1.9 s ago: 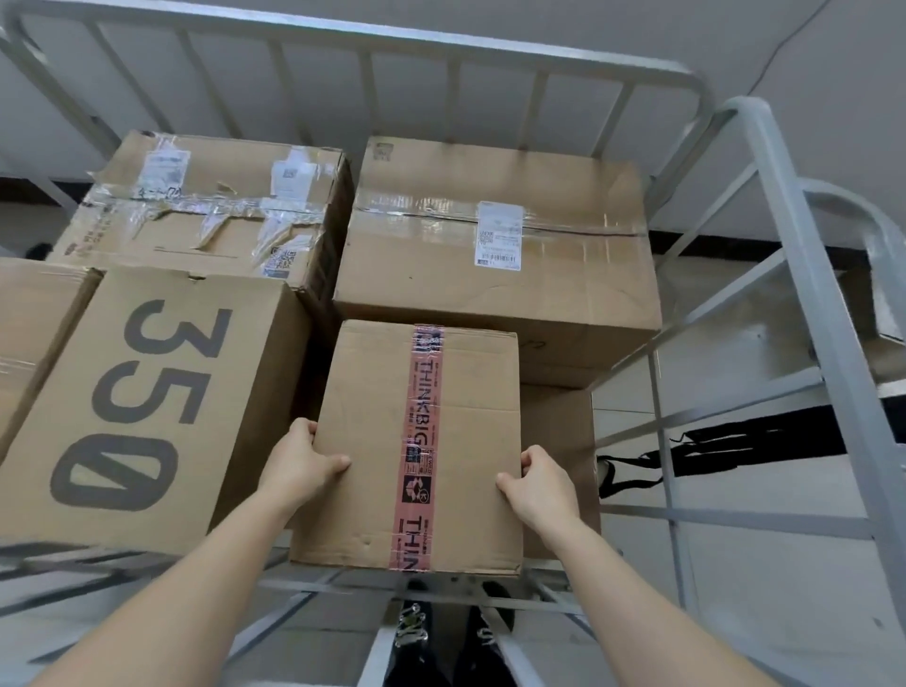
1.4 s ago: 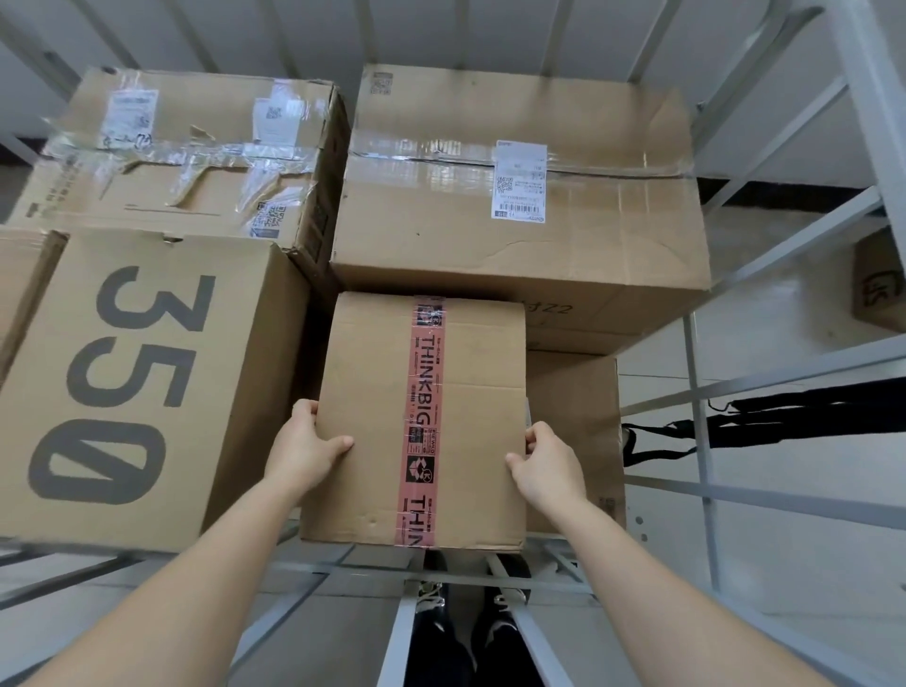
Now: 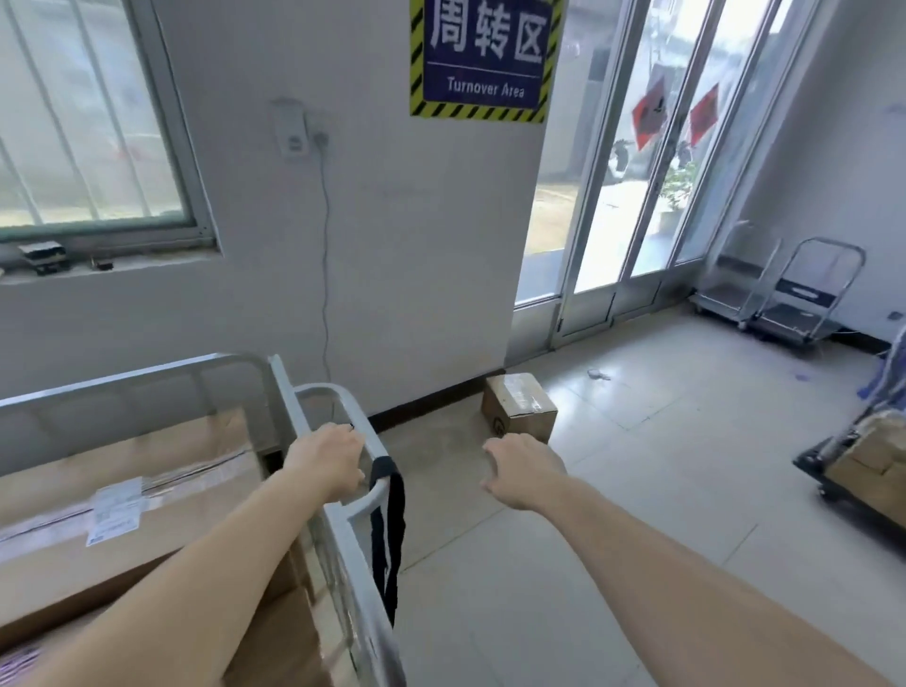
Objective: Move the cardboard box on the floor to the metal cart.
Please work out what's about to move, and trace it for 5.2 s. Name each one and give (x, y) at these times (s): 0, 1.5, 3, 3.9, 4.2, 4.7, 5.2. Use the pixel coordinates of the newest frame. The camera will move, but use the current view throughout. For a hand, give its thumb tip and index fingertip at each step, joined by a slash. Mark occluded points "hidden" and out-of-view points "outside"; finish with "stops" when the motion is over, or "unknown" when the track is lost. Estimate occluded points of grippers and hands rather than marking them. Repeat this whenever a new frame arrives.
small plain cardboard box with black rectangular stamp: (520, 407) (520, 407) (518, 418) (500, 358) (489, 338) (487, 345) (508, 388)
left hand: (364, 463)/(357, 442) (542, 329)/(534, 325) (513, 406)/(493, 404) (502, 341)/(488, 348) (502, 323)/(487, 329) (525, 323)/(511, 334) (579, 369)/(567, 387)
right hand: (481, 476)/(489, 449) (599, 328)/(598, 327) (544, 395)/(547, 397) (530, 322)/(527, 319) (524, 298)/(518, 295) (519, 294)/(504, 290) (533, 318)/(503, 314)

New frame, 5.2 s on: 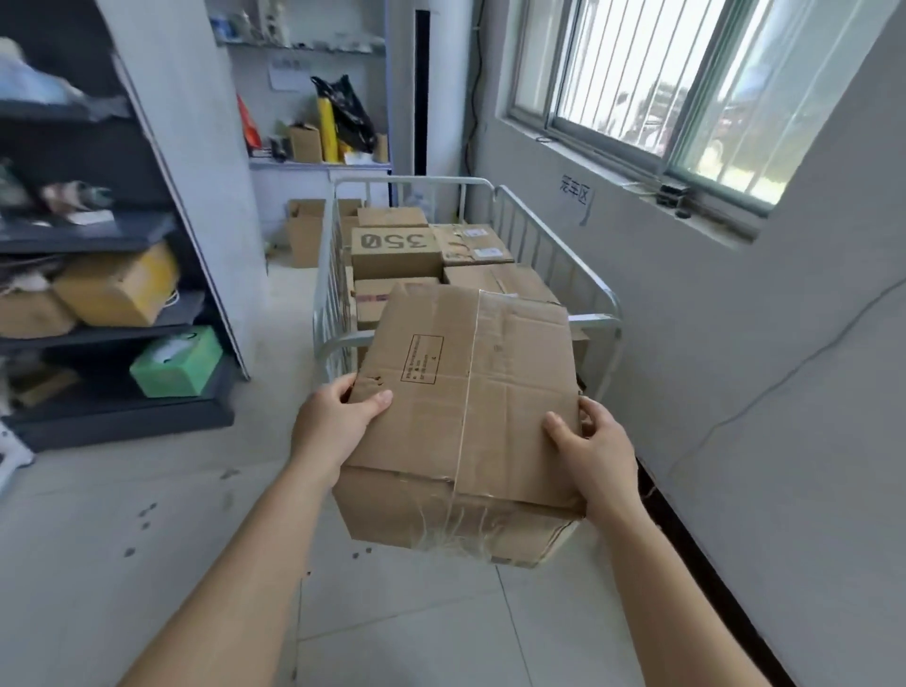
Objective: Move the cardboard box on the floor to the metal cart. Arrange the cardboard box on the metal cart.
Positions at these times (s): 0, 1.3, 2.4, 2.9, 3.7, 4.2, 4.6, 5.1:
small plain cardboard box with black rectangular stamp: (464, 408) (329, 195) (388, 244) (403, 289) (410, 332) (411, 358) (409, 360) (408, 344)
left hand: (391, 390)/(378, 376) (293, 169)/(296, 168) (377, 228)/(385, 232) (385, 274)/(396, 266) (395, 316)/(402, 313) (390, 360)/(410, 356) (380, 357)/(414, 351) (389, 338)/(414, 339)
right hand: (548, 411)/(576, 390) (355, 187)/(388, 194) (394, 250)/(410, 260) (403, 312)/(422, 324) (402, 354)/(421, 366) (401, 382)/(422, 392) (401, 384)/(421, 394) (421, 332)/(440, 345)

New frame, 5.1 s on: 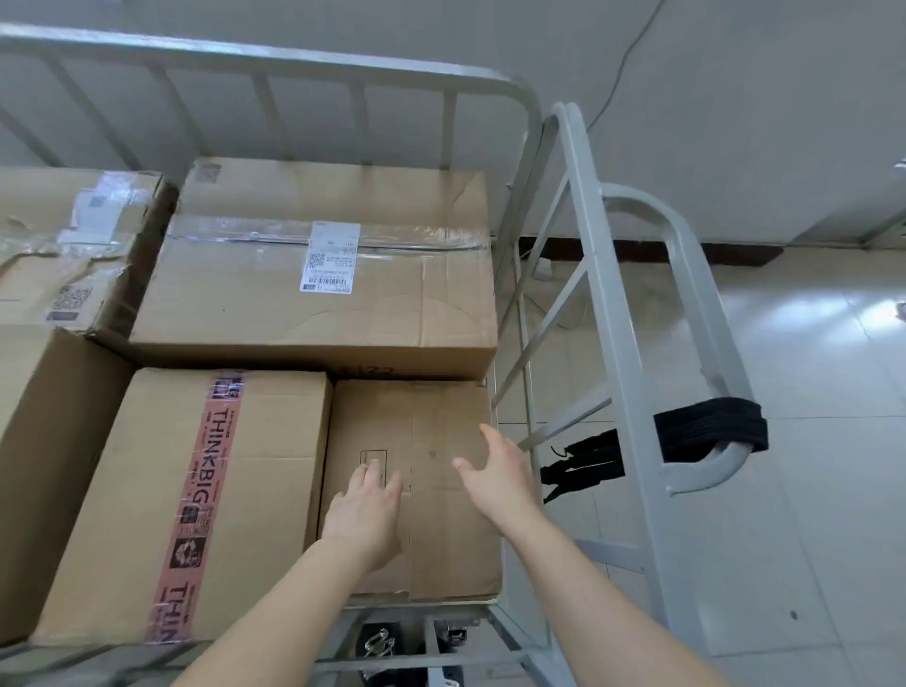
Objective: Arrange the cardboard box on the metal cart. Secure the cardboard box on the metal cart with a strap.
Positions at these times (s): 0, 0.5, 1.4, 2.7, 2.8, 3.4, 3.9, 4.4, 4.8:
black elastic strap with metal hooks: (672, 436) (672, 436) (662, 457) outside (905, 12) outside hidden outside (112, 266)
left hand: (393, 531)/(397, 468) (606, 406)/(601, 357) (753, 425)/(717, 425) unknown
right hand: (458, 451)/(485, 415) (714, 385)/(733, 344) (767, 446)/(756, 438) outside outside unknown

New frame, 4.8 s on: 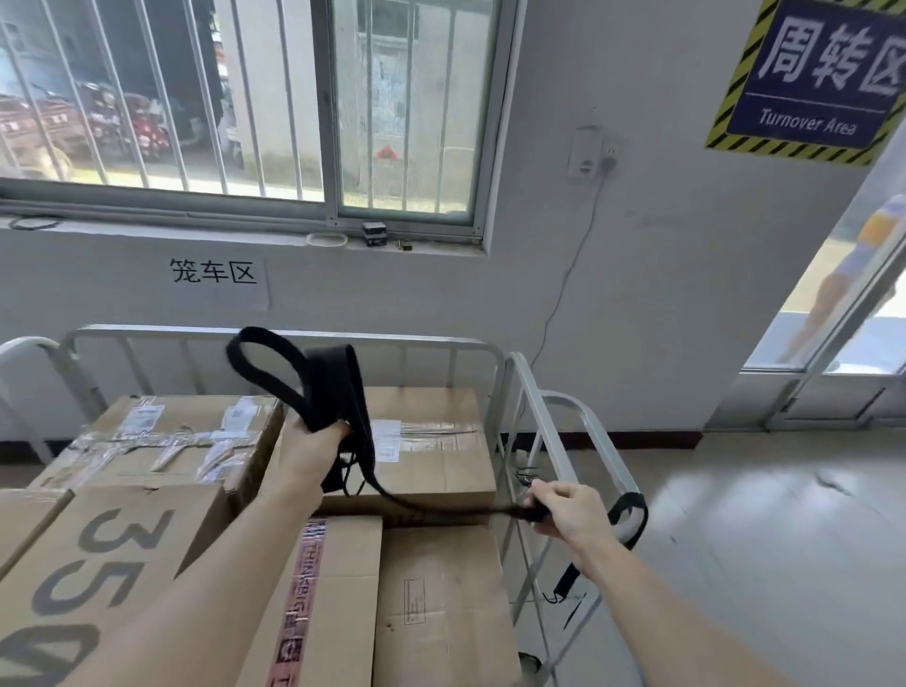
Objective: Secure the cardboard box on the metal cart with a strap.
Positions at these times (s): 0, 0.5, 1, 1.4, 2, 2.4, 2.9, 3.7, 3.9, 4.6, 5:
black elastic strap with metal hooks: (351, 425) (421, 481) (418, 487) (415, 513) (435, 530) (423, 529) (335, 531) (133, 503) (116, 485) outside outside
left hand: (349, 427)/(347, 418) (440, 472)/(428, 459) (433, 480)/(432, 466) (428, 499)/(426, 483) (452, 494)/(448, 489) (438, 486)/(432, 480) (348, 466)/(342, 462) (57, 461)/(44, 471) (43, 457)/(26, 467) outside outside
right hand: (535, 488)/(528, 495) (517, 477)/(501, 495) (439, 490)/(426, 486) (484, 520)/(473, 521) (561, 543)/(552, 538) (532, 534)/(519, 535) (441, 527)/(429, 531) (209, 509)/(224, 515) (192, 481)/(175, 507) outside outside

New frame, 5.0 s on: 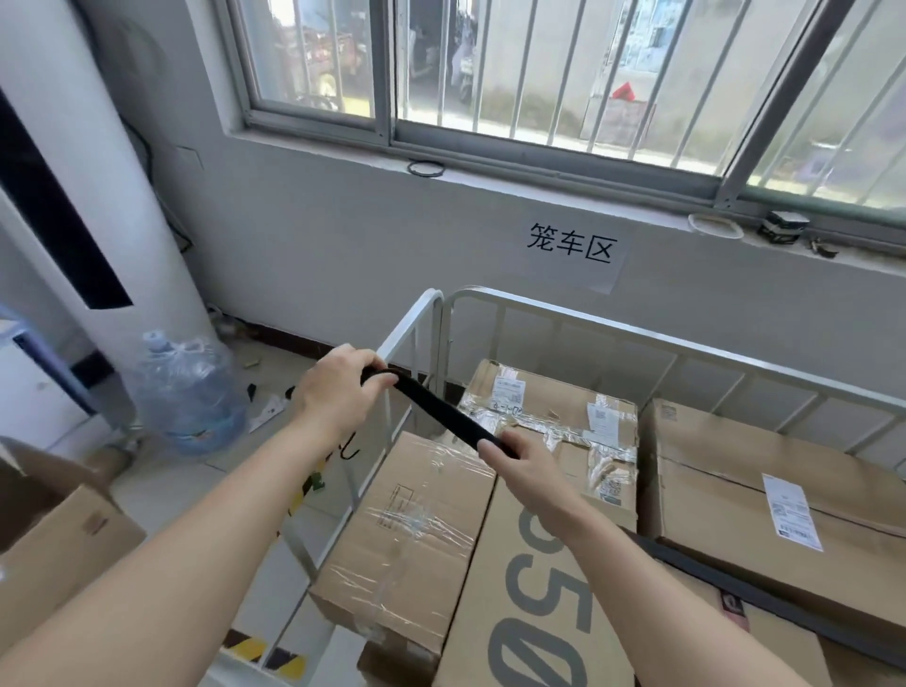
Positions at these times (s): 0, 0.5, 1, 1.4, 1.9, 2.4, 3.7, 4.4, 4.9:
black elastic strap with metal hooks: (460, 425) (410, 361) (332, 294) (312, 298) (330, 460) (331, 483) (338, 511) (353, 520) (355, 532)
left hand: (393, 367)/(385, 368) (317, 296)/(317, 303) (245, 209)/(243, 217) (223, 227)/(213, 241) (258, 423)/(247, 434) (260, 474)/(258, 481) (231, 481)/(236, 475) (220, 438)/(225, 445) (241, 471)/(260, 473)
right hand: (478, 442)/(486, 462) (437, 385)/(434, 399) (374, 330)/(369, 343) (357, 325)/(349, 344) (361, 466)/(372, 490) (343, 481)/(353, 502) (358, 515)/(358, 520) (372, 525)/(376, 528) (366, 501)/(369, 520)

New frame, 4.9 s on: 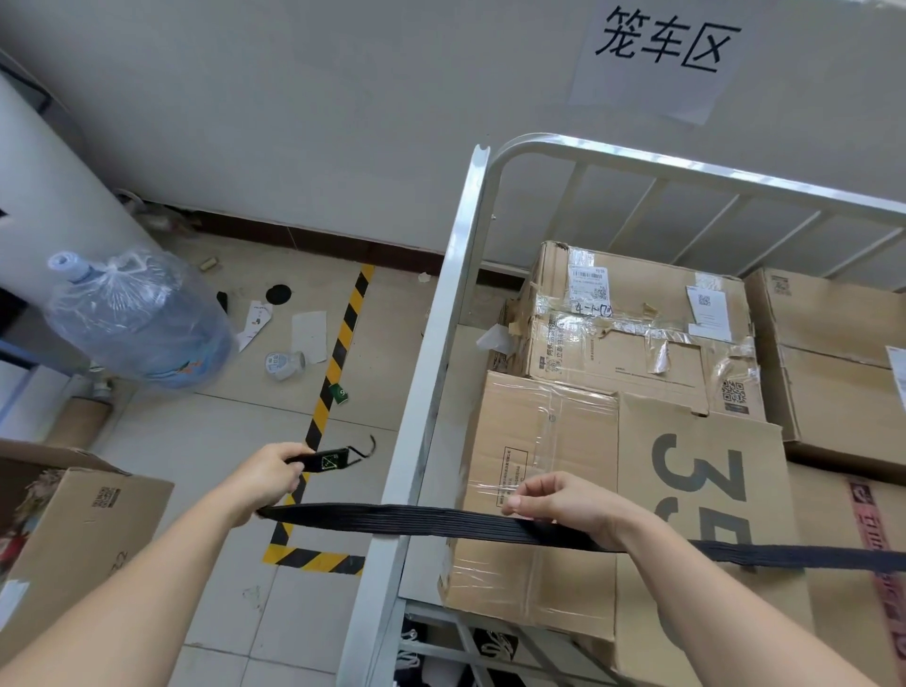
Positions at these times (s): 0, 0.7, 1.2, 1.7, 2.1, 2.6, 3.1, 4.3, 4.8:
black elastic strap with metal hooks: (481, 525) (471, 540) (474, 537) (507, 519) (544, 498) (651, 503) (715, 499) (718, 246) (689, 246)
left hand: (293, 462)/(316, 456) (339, 471)/(362, 475) (355, 476)/(367, 461) (366, 424)/(371, 420) (425, 345)/(430, 342) (619, 401)/(604, 400) (718, 335)/(724, 353) (701, 249)/(705, 265) (673, 253)/(678, 267)
right hand: (500, 501)/(501, 514) (435, 489)/(436, 471) (484, 446)/(472, 461) (595, 436)/(579, 445) (660, 425)/(641, 434) (735, 404)/(717, 415) (797, 323)/(772, 337) (741, 233)/(747, 240) (704, 233)/(706, 240)

